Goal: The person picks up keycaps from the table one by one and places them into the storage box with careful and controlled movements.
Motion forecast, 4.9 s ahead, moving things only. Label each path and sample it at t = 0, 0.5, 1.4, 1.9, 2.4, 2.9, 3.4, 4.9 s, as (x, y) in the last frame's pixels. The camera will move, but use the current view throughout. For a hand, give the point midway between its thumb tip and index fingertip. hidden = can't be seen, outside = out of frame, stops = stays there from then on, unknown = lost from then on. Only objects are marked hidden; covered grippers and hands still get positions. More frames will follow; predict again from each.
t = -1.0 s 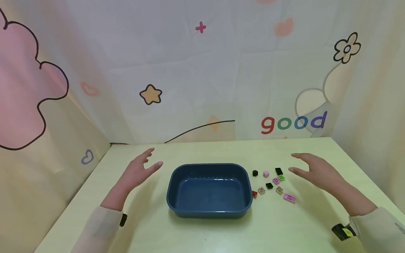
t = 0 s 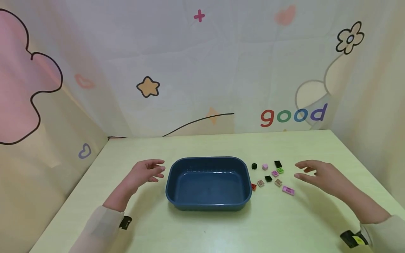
long pink keycap: (289, 190) (289, 190) (289, 190) (289, 191) (288, 191) (288, 190) (290, 189) (297, 167)
left hand: (169, 163) (172, 170) (175, 174) stops
right hand: (291, 169) (290, 178) (289, 186) (288, 186) (287, 186) (287, 186) (288, 185) (294, 166)

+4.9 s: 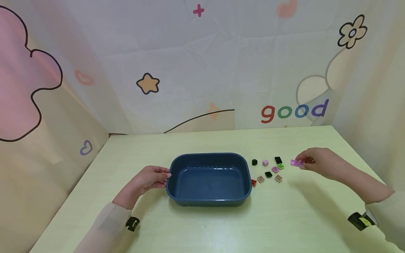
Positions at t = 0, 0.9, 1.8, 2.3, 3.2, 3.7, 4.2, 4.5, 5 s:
long pink keycap: (297, 163) (296, 141) (277, 125) (261, 127) (236, 126) (221, 131) (205, 139) (201, 146) (191, 159)
right hand: (295, 162) (294, 143) (276, 128) (260, 130) (238, 128) (223, 133) (208, 139) (203, 145) (194, 156)

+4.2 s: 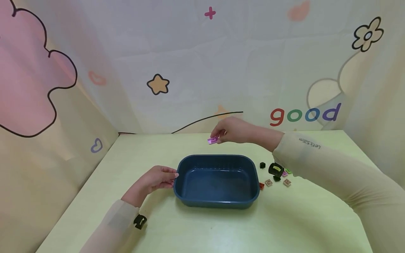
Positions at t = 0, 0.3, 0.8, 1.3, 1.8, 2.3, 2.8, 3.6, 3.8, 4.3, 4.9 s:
long pink keycap: (213, 141) (209, 148) (199, 160) (196, 171) (195, 176) (194, 179) (192, 184) stops
right hand: (216, 140) (211, 146) (202, 157) (199, 168) (198, 172) (198, 175) (196, 179) (195, 182) (195, 182) (195, 179) (202, 160)

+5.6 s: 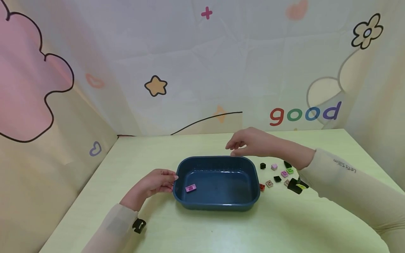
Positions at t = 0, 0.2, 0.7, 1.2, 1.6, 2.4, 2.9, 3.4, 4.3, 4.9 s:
small tan keycap: (287, 183) (287, 183) (287, 183) (287, 183) (287, 183) (287, 183) (288, 183) (289, 183) (295, 171) (291, 157)
right hand: (229, 151) (239, 151) (258, 156) (274, 166) (283, 175) (286, 180) (285, 180) (285, 179) (290, 169) (286, 157)

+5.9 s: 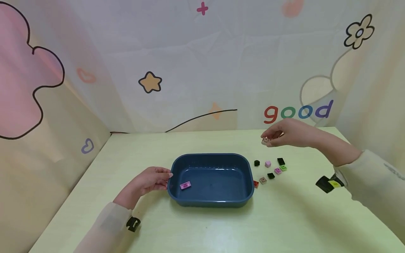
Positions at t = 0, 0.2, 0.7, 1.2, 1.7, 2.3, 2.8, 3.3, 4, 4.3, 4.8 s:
small tan keycap: (266, 141) (260, 139) (250, 135) (236, 135) (223, 134) (210, 142) (202, 152) (198, 160) (196, 171) (196, 173) (195, 177)
right hand: (262, 142) (257, 140) (248, 137) (234, 137) (223, 136) (211, 142) (203, 151) (199, 158) (198, 169) (198, 171) (197, 174)

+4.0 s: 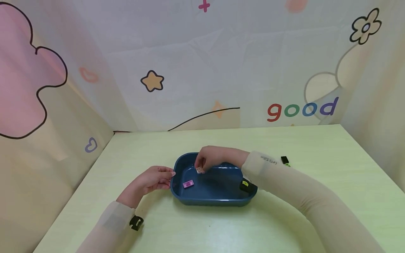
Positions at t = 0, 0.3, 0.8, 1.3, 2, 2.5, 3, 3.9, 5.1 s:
right hand: (201, 167) (201, 170) (200, 173) (200, 173) (200, 174) (200, 173) (202, 171) (214, 153) (261, 152)

